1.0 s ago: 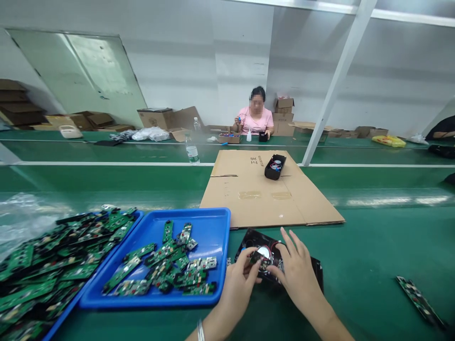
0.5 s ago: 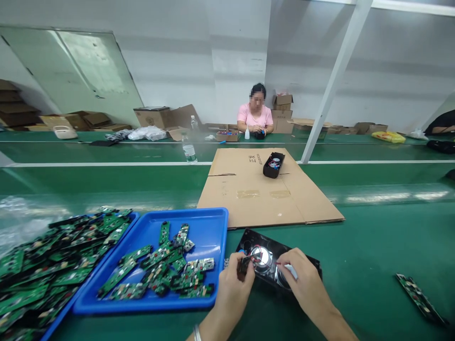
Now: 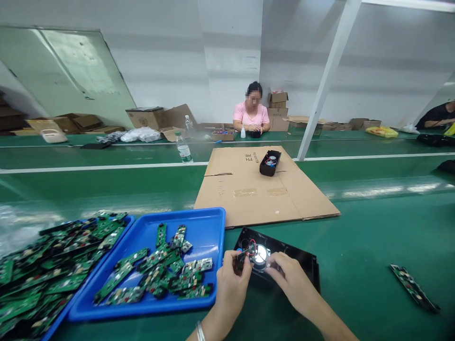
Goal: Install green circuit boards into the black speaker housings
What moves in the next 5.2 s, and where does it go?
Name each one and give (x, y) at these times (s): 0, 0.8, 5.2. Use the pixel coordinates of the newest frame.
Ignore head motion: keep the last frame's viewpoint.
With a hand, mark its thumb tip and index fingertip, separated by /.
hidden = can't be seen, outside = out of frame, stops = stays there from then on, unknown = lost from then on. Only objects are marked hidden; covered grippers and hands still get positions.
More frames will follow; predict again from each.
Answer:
green circuit board: (240, 261) (257, 264) (400, 232)
black speaker housing: (269, 162) (269, 162) (281, 231)
left hand: (247, 256)/(242, 259) (257, 265)/(255, 270) (30, 309)/(127, 275)
right hand: (268, 268)/(265, 274) (273, 258)/(271, 271) (279, 244)/(277, 246)

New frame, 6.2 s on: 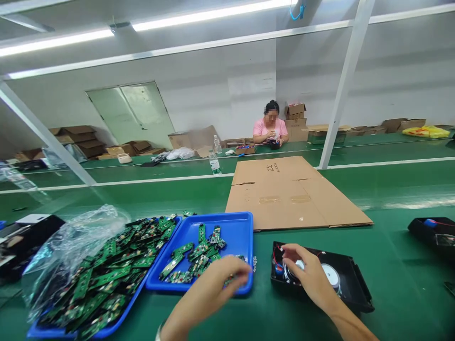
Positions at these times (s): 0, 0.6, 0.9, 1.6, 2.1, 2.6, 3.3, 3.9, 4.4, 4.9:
green circuit board: hidden (245, 240) (281, 252) (281, 258) (281, 257) (284, 256) (277, 254) (289, 255) (281, 249) (284, 249)
left hand: (241, 279)/(245, 274) (251, 246)/(251, 238) (278, 248)/(278, 239) (283, 252)/(278, 246) (281, 256)/(288, 251) (282, 258)/(289, 249) (275, 261)/(278, 258) (296, 255)/(284, 254) (286, 248)/(277, 247) (285, 252)/(280, 256)
right hand: (284, 259)/(280, 253) (290, 255)/(284, 259) (291, 254)/(287, 260) (293, 258)/(288, 262) (292, 260)/(286, 263) (294, 260)/(285, 257) (317, 242)/(312, 247) (322, 243)/(323, 254) (302, 252)/(300, 253) (297, 261)/(292, 262)

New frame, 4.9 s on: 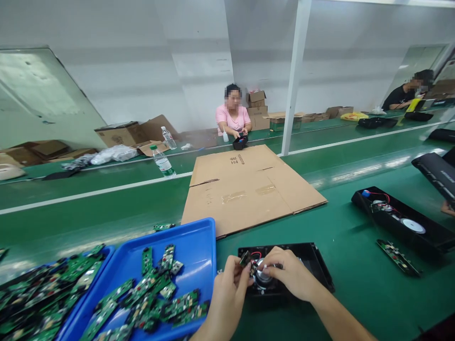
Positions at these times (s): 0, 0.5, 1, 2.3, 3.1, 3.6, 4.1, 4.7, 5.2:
left hand: (249, 266)/(245, 272) (251, 266)/(246, 278) (253, 266)/(249, 278) (255, 263)/(248, 274) (250, 266)/(251, 272) (250, 261)/(245, 274) (257, 264)/(250, 271) (255, 265)/(249, 274) (255, 269)/(255, 274)
right hand: (263, 271)/(257, 276) (265, 271)/(264, 279) (267, 272)/(268, 279) (266, 266)/(260, 262) (261, 297)/(264, 302) (278, 265)/(275, 276) (274, 256)/(277, 270) (268, 270)/(262, 276) (271, 267)/(266, 277)

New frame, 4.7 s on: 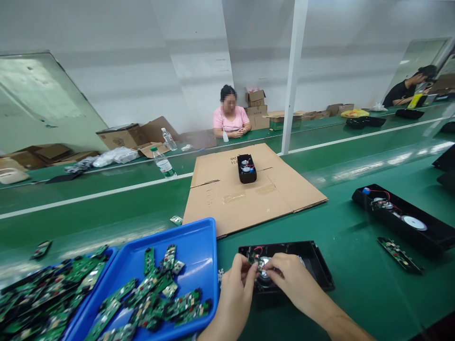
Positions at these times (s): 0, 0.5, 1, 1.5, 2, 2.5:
left hand: (255, 264)/(249, 273) (255, 267)/(255, 273) (259, 270)/(263, 269) (259, 268)/(260, 272) stops
right hand: (268, 269)/(263, 274) (271, 266)/(266, 276) (273, 268)/(267, 277) (271, 261)/(270, 269) (271, 268)/(263, 256) (268, 265)/(260, 255)

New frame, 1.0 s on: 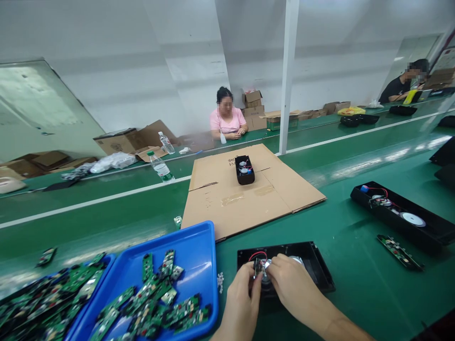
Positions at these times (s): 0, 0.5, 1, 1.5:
right hand: (273, 271)/(266, 280) (270, 263)/(270, 271) (271, 270)/(262, 259) (268, 268)/(259, 258)

